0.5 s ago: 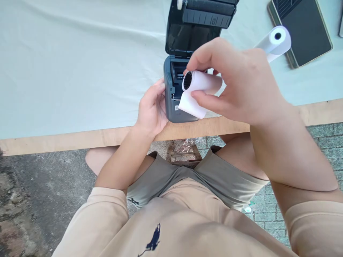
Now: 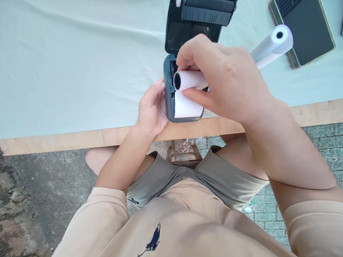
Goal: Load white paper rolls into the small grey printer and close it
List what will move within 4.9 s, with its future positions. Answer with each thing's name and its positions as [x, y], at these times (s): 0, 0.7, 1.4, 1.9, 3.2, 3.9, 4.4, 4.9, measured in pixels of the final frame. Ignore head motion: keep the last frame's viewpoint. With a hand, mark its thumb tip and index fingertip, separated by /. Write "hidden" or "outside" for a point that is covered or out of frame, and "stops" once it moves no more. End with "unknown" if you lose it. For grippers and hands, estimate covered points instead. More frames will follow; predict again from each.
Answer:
small grey printer: [182, 74] [182, 77] [185, 78] [187, 78] [186, 86] stops
white paper roll with wide black core: [190, 83] [189, 84] [188, 83] [189, 84] [188, 108] stops
left hand: [163, 81]/[175, 83] [164, 81]/[176, 83] [162, 81]/[173, 84] [160, 81]/[174, 84] [175, 84]/[182, 80] [175, 85]/[180, 82] [176, 85]/[182, 81] [175, 85]/[182, 79]
right hand: [197, 85]/[182, 73] [192, 85]/[181, 75] [188, 89]/[190, 85] [229, 77]/[222, 52] [195, 89]/[193, 56] [185, 116]/[192, 46] [183, 113]/[193, 55] [182, 112]/[192, 56]

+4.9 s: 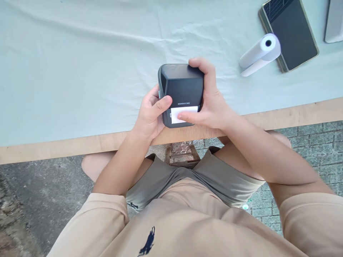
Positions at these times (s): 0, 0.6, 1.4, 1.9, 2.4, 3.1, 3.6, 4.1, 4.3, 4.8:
small grey printer: [181, 94] [182, 93] [185, 82] [181, 82] stops
white paper roll with wide black core: [184, 114] [186, 111] [186, 94] [179, 90] [181, 93] [242, 58] [240, 61] [225, 53] [230, 34] [247, 34]
left hand: [172, 92]/[179, 85] [156, 79]/[175, 83] [160, 83]/[177, 86] [158, 82]/[174, 85] [159, 82]/[173, 88] [156, 79]/[174, 82] [157, 80]/[174, 83] [156, 80]/[174, 85] [156, 79]/[174, 84] [156, 80]/[177, 78]
right hand: [180, 117]/[188, 64] [181, 115]/[187, 62] [227, 6]/[212, 24] [193, 90]/[192, 92] [195, 88]/[195, 96] [242, 61]/[232, 56] [218, 65]/[230, 54] [217, 70]/[227, 51] [227, 54]/[226, 28] [247, 39]/[251, 22]

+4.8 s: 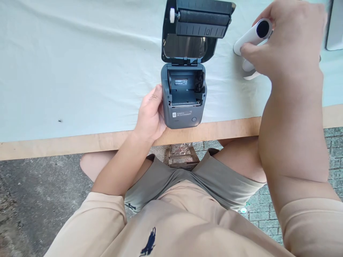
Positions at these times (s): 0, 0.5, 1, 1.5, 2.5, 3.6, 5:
small grey printer: [184, 84] [184, 83] [184, 83] [184, 83] [182, 82] [182, 80] [187, 96]
white paper roll with narrow core: [250, 67] [250, 67] [266, 53] hidden [189, 86] [183, 97] [188, 119]
left hand: [159, 81]/[180, 79] [159, 81]/[180, 82] [161, 77]/[178, 86] [159, 80]/[178, 84] [158, 79]/[175, 85] [156, 80]/[173, 86] [184, 115]/[175, 77]
right hand: [250, 43]/[254, 27] [277, 35]/[311, 4] [255, 69]/[276, 40] unknown

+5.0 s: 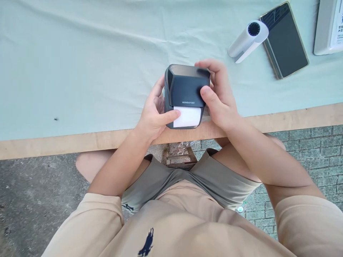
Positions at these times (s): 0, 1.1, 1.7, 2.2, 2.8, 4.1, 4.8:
small grey printer: [186, 95] [185, 95] [185, 95] [186, 95] [187, 96] [183, 83] [185, 85]
white paper roll with narrow core: [187, 116] [184, 117] [185, 117] [185, 117] [184, 119] [185, 96] [188, 96]
left hand: [183, 113]/[174, 76] [171, 90]/[181, 84] [154, 81]/[177, 88] [158, 81]/[177, 86] [161, 81]/[176, 87] stops
right hand: [201, 92]/[195, 69] [184, 122]/[194, 60] [184, 123]/[194, 62] [184, 123]/[194, 64] [191, 118]/[194, 64] unknown

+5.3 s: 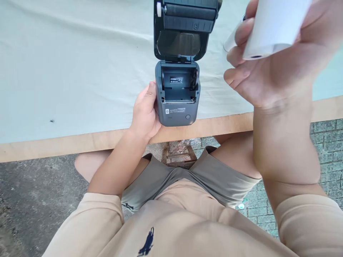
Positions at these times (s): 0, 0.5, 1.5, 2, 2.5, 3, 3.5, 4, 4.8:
white paper roll with wide black core: [233, 39] [233, 39] [233, 39] [241, 32] [224, 55] [200, 85] [183, 84] [178, 93] [176, 94]
white paper roll with narrow core: [276, 26] [268, 41] [262, 56] stops
right hand: [265, 33]/[247, 29] [255, 51]/[269, 30] [256, 58]/[278, 13] [242, 46]/[259, 4] unknown

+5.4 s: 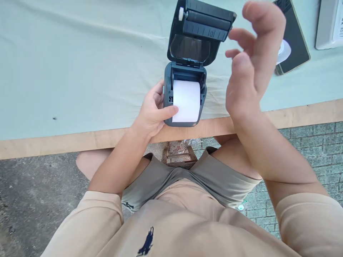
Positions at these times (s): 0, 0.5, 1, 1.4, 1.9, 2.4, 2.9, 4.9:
small grey printer: [186, 82] [185, 91] [183, 92] [183, 92] [181, 91] [182, 91] [182, 91] [183, 80]
white paper roll with wide black core: [186, 96] [186, 111] [184, 113] [184, 113] [185, 109] [185, 110] [184, 111] [184, 90]
left hand: [183, 107]/[178, 83] [181, 108]/[176, 84] [175, 92]/[178, 80] [175, 91]/[178, 80] [185, 105]/[175, 80] [185, 104]/[176, 83] [160, 80]/[177, 80] [159, 80]/[173, 78]
right hand: [241, 56]/[237, 20] [205, 78]/[196, 59] [190, 93]/[188, 62] [186, 96]/[189, 58] [176, 117]/[185, 61] [178, 119]/[185, 64] [179, 120]/[185, 65] [191, 86]/[187, 83]

